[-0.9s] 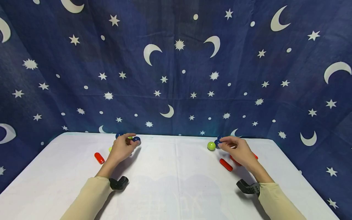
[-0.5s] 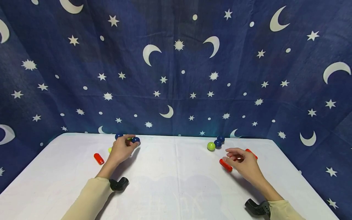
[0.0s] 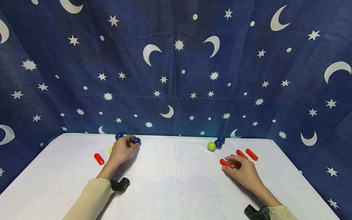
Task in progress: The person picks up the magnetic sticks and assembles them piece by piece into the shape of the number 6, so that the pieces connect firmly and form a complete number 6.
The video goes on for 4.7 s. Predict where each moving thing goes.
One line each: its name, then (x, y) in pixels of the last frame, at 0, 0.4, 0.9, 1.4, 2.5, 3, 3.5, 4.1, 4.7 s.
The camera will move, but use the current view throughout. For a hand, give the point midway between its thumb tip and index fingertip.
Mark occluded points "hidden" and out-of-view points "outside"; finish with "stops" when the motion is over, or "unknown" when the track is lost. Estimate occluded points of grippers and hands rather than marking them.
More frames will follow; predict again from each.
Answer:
blue magnetic ball: (136, 141) (137, 141) (138, 142) (139, 142) (139, 142) (139, 142) (139, 142) (140, 141) (163, 136)
left hand: (136, 141) (136, 142) (138, 143) (139, 142) (139, 143) (139, 143) (139, 142) (142, 141) (165, 136)

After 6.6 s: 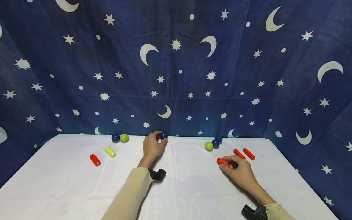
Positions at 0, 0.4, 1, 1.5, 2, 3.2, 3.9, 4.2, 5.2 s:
red magnetic stick: (223, 163) (218, 155) (187, 140) (176, 135) stops
right hand: (222, 164) (216, 156) (186, 141) (175, 136) (173, 136) (200, 139) (213, 145) (211, 147) (210, 145)

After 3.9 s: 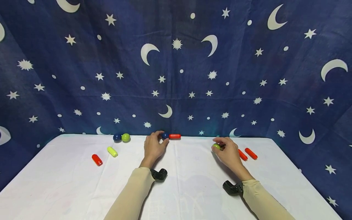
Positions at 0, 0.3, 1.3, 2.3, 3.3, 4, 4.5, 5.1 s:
green magnetic ball: (216, 147) (213, 148) (212, 144) (189, 137) (185, 136) stops
right hand: (215, 145) (213, 147) (211, 145) (189, 137) (185, 136) stops

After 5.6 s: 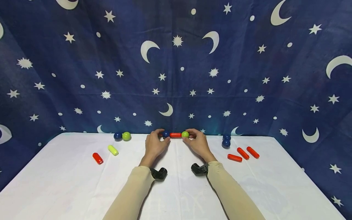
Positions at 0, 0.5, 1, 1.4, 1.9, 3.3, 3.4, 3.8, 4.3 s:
yellow-green magnetic stick: (113, 150) (113, 150) (113, 150) (113, 150) (113, 150) (112, 149) (112, 149) (114, 147) (123, 144)
left hand: (167, 135) (160, 132) (135, 129) (124, 131) (118, 138) (117, 150) (117, 150) (119, 148) (128, 146)

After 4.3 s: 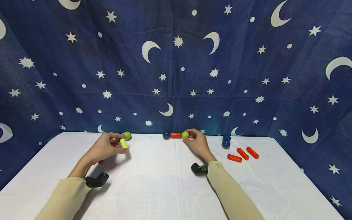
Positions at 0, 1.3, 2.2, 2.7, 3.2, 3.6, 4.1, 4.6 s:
yellow-green magnetic stick: (124, 144) (148, 150) (165, 145) (166, 142) stops
left hand: (128, 145) (150, 152) (167, 146) (168, 144) stops

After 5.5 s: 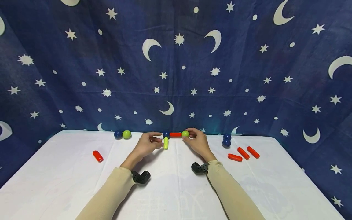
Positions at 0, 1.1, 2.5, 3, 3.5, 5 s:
green magnetic ball: (127, 134) (127, 134) (146, 141) (159, 148) (164, 150) (166, 150)
left hand: (163, 140) (129, 130) (147, 142) (160, 150) (166, 153) (169, 152)

